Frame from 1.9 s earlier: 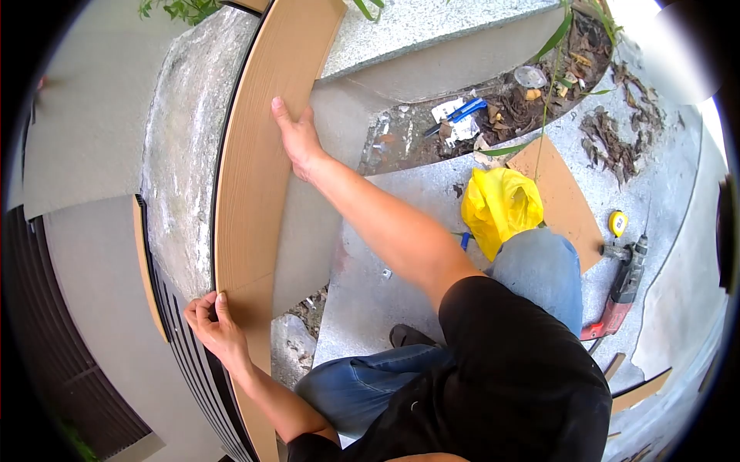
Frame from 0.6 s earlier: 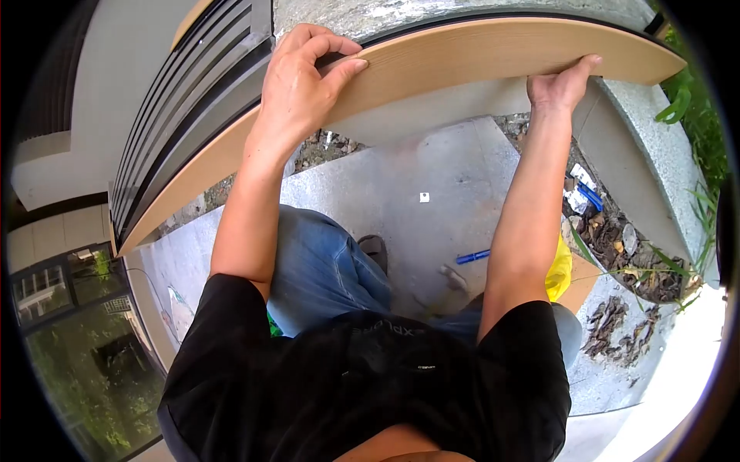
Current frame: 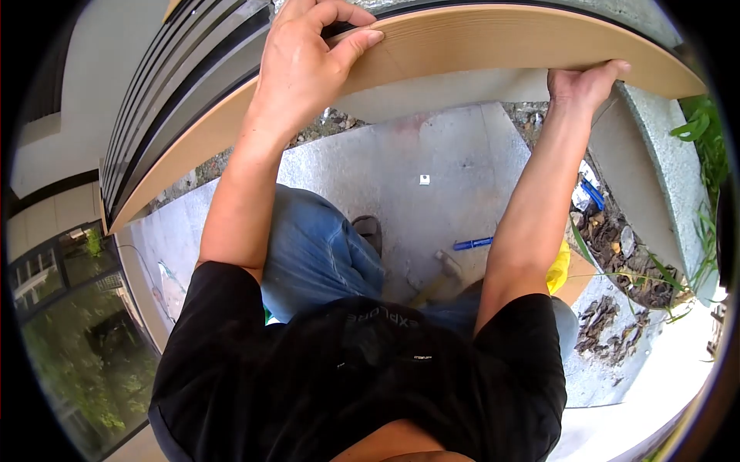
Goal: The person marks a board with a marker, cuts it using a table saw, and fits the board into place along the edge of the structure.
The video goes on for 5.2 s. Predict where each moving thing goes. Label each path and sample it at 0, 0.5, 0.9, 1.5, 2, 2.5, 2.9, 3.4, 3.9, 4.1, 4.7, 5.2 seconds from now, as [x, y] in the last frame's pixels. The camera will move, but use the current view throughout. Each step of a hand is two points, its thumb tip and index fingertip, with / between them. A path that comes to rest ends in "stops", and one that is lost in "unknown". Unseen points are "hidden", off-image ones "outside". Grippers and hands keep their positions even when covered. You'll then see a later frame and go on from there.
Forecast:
long tan wood-grain board: [376, 55] [371, 57] [388, 54] [388, 54] [390, 56] [390, 57] [364, 65] [390, 58] [391, 57] [392, 56] [367, 60] [391, 54]

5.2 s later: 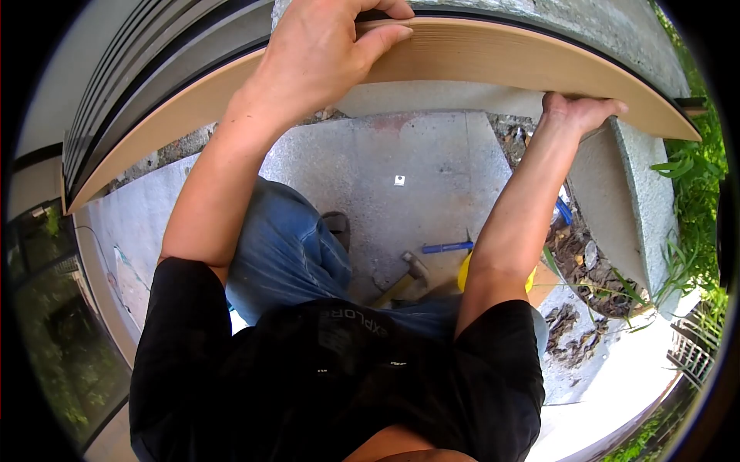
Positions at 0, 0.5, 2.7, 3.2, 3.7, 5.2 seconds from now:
long tan wood-grain board: [410, 53] [405, 53] hidden [414, 88] [435, 87] [413, 54]

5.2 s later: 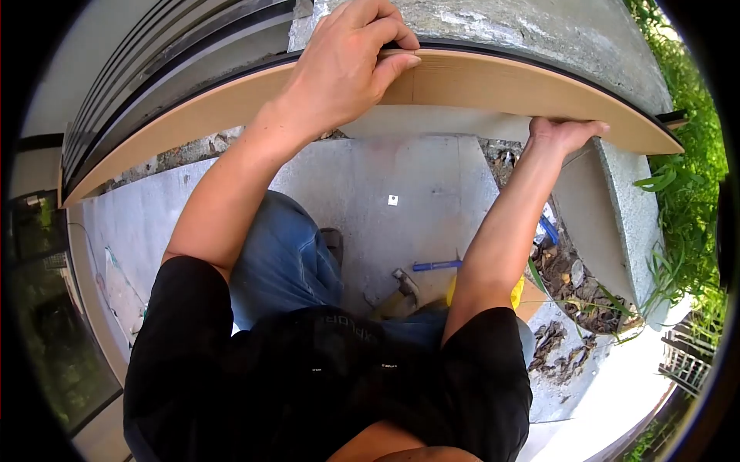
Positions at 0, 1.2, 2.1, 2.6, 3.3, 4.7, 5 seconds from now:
left hand: [408, 60]/[406, 48] [422, 58]/[417, 44] [390, 59]/[397, 34] [400, 57]/[406, 42] [415, 60]/[412, 48] [419, 52]/[412, 41] [413, 50]/[408, 39]

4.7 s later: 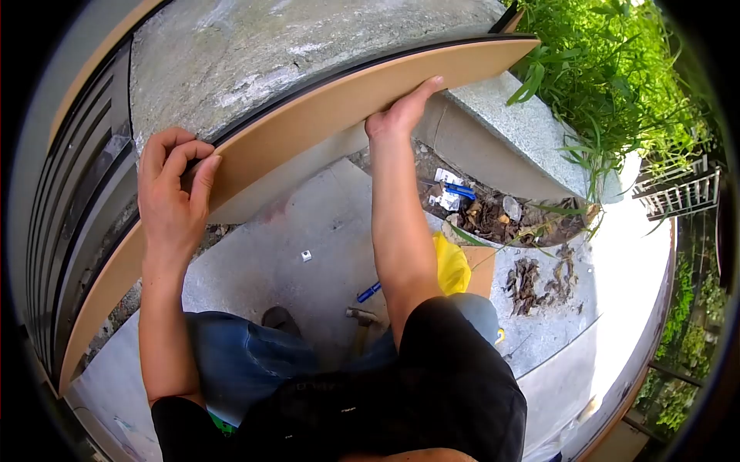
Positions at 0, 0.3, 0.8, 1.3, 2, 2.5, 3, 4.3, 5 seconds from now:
long tan wood-grain board: [231, 171] [231, 169] [249, 157] [291, 149] [199, 193] [197, 191] [196, 195] [215, 187] [265, 153]
left hand: [211, 157]/[202, 151] [207, 157]/[200, 150] [206, 161]/[195, 151] [203, 170]/[194, 154] [203, 179]/[189, 167] [219, 172]/[202, 158] [206, 176]/[194, 164] [201, 177]/[193, 164] [196, 167]/[186, 161]
right hand: [443, 82]/[415, 59] [443, 82]/[416, 59] [442, 80]/[412, 59] [433, 66]/[402, 57] [366, 74]/[342, 69] [375, 74]/[347, 66] [374, 70]/[348, 60] [439, 71]/[404, 55] [445, 79]/[405, 56]

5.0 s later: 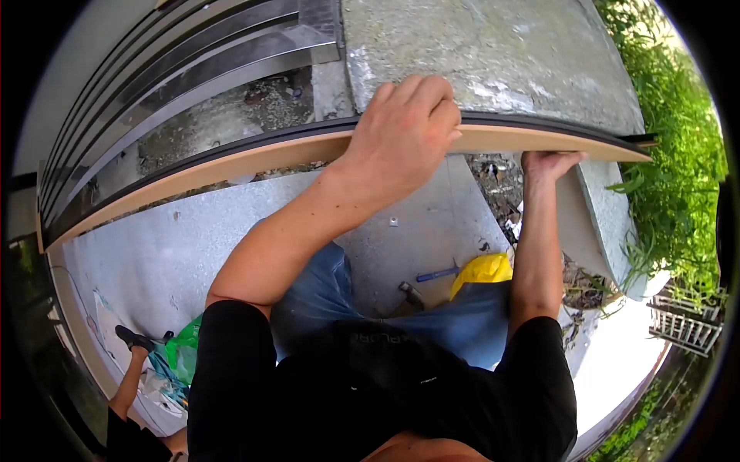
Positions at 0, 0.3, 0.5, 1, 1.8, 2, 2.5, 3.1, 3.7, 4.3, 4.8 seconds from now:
long tan wood-grain board: [460, 140] [456, 138] [415, 136] [406, 134] [408, 136] [374, 139] [383, 128] [385, 122] stops
left hand: [452, 135]/[449, 125] [463, 136]/[467, 116] [481, 277]/[487, 267] [437, 296]/[442, 287] [438, 294]/[442, 283] [441, 292]/[442, 284] [434, 287]/[438, 278] [440, 281]/[446, 274] stops
right hand: [591, 159]/[571, 121] [590, 160]/[573, 123] [589, 160]/[574, 122] [592, 157]/[572, 121] [592, 162]/[572, 121] [589, 148]/[565, 114] [586, 143]/[566, 115] [588, 147]/[566, 119] stops

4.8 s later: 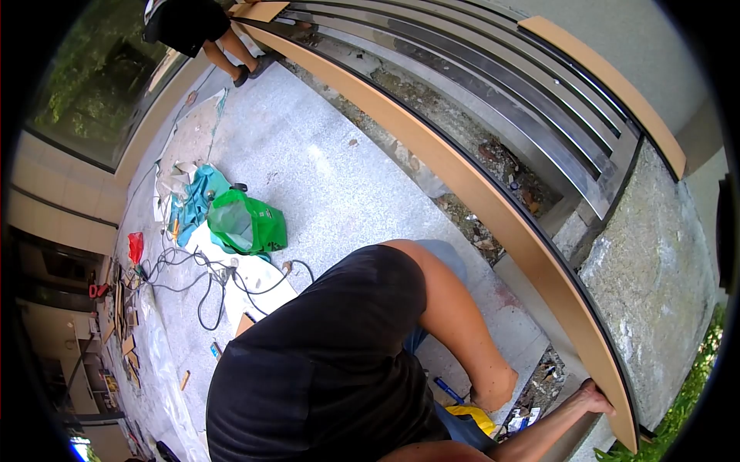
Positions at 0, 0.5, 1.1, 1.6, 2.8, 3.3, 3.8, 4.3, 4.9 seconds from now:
long tan wood-grain board: [548, 275] [548, 275] [549, 275] [550, 274] [550, 274] [551, 274] [548, 287] [556, 306] [547, 295]
left hand: [478, 399]/[483, 397] [479, 399]/[483, 396] [480, 400]/[485, 396] [481, 399]/[486, 396] [480, 398]/[485, 396] [482, 397]/[485, 396] [479, 398]/[485, 397] [491, 396]/[495, 395] [520, 375]/[526, 374]

